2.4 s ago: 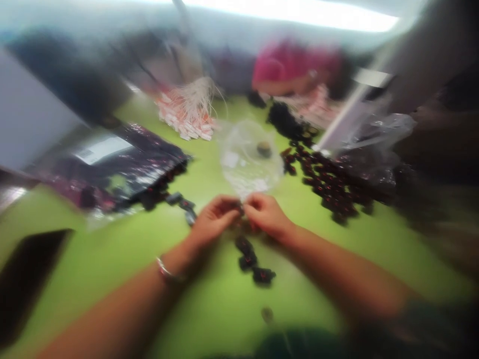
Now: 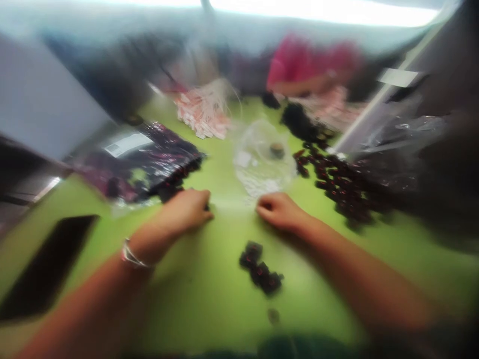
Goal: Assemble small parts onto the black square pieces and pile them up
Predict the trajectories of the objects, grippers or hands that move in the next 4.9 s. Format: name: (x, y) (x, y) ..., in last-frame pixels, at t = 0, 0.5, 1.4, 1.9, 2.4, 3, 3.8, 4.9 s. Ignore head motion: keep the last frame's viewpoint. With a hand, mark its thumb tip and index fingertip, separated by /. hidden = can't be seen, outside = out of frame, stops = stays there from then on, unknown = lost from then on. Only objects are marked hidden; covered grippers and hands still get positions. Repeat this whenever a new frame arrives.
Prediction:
black square piece: (207, 206) (238, 201) (238, 199) (241, 199) (245, 205) stops
left hand: (210, 214)/(206, 210) (241, 200)/(239, 193) (241, 197)/(241, 191) (244, 199)/(243, 192) (247, 205)/(249, 197) (249, 206)/(252, 199) stops
right hand: (260, 211)/(260, 218) (274, 194)/(270, 197) (271, 197)/(266, 200) (266, 199)/(265, 202) (272, 203)/(267, 202) (263, 199)/(262, 204) (252, 203)/(253, 210) (251, 204)/(252, 210)

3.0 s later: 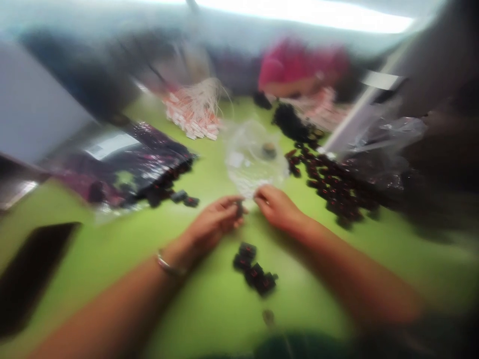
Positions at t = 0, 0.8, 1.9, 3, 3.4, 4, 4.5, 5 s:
black square piece: (239, 208) (241, 208) (240, 208) (228, 197) (228, 199) (230, 201) (237, 206) (239, 209)
left hand: (242, 208)/(245, 200) (242, 209)/(246, 201) (242, 208)/(245, 200) (231, 195)/(229, 188) (231, 195)/(230, 188) (232, 197)/(231, 189) (240, 205)/(242, 195) (243, 208)/(245, 200)
right hand: (256, 199)/(255, 204) (245, 204)/(246, 211) (244, 205)/(245, 212) (262, 190)/(261, 193) (244, 205)/(244, 207) (254, 208)/(254, 211) (250, 201)/(250, 206) (246, 204)/(245, 208)

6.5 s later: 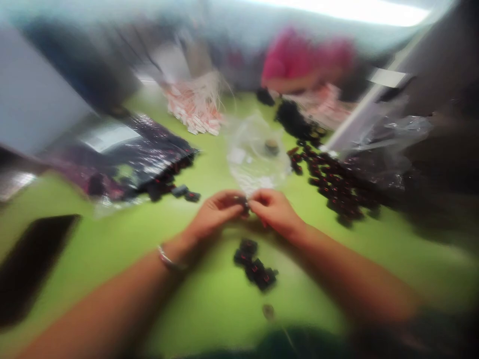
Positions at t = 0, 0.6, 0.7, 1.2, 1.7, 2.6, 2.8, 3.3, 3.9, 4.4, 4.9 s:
black square piece: (245, 204) (244, 204) (244, 204) (242, 203) (244, 203) (244, 202) (245, 204) (245, 204) (244, 205) (252, 219) (250, 239)
black square piece: (192, 196) (192, 196) (192, 196) (192, 196) (192, 196) (192, 196) (192, 196) (192, 196) (192, 196) (207, 196) (222, 195)
left hand: (243, 209)/(244, 197) (244, 210)/(246, 199) (243, 206)/(244, 196) (245, 209)/(244, 200) (243, 206)/(244, 196) (244, 208)/(246, 197) (246, 211)/(247, 200) (246, 213)/(246, 201) (244, 210)/(243, 199) (228, 196)/(221, 192) (220, 200)/(225, 200)
right hand: (250, 204)/(251, 208) (248, 206)/(252, 209) (247, 204)/(251, 207) (247, 208)/(253, 212) (248, 202)/(252, 208) (248, 205)/(252, 208) (249, 207)/(255, 212) (250, 208)/(255, 211) (249, 205)/(252, 210) (249, 214)/(256, 219) (255, 198)/(246, 192)

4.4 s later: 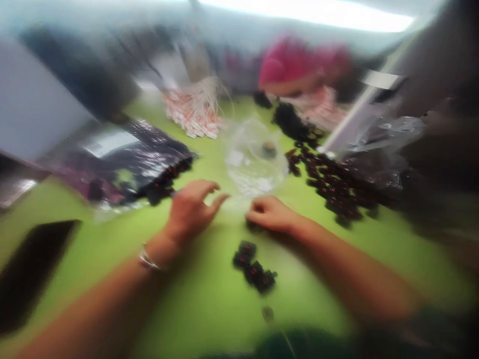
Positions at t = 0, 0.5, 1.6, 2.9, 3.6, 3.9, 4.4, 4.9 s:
black square piece: (250, 221) (246, 242) stops
black square piece: (205, 200) (219, 198) (222, 204) (238, 207) (235, 202) (225, 192) (229, 195) (238, 203)
left hand: (225, 199)/(219, 195) (217, 203)/(223, 203) (222, 197)/(220, 194) (240, 209)/(242, 200) (235, 203)/(236, 194) (228, 192)/(228, 184) (232, 195)/(233, 188) (238, 206)/(241, 195)
right hand: (246, 217)/(254, 222) (253, 201)/(243, 195) (254, 203)/(254, 207) (247, 210)/(246, 214) (249, 196)/(256, 199) (262, 196)/(259, 199) (254, 200)/(254, 203) (248, 206)/(248, 211)

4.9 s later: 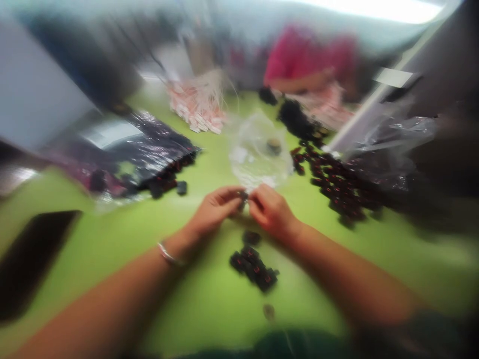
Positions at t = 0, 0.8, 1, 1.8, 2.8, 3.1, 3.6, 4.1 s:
left hand: (243, 202)/(246, 190) (244, 201)/(245, 192) (243, 201)/(241, 191) (245, 206)/(245, 195) (245, 205)/(244, 195) (247, 212)/(246, 201) (244, 207)/(245, 196) (247, 212)/(248, 201)

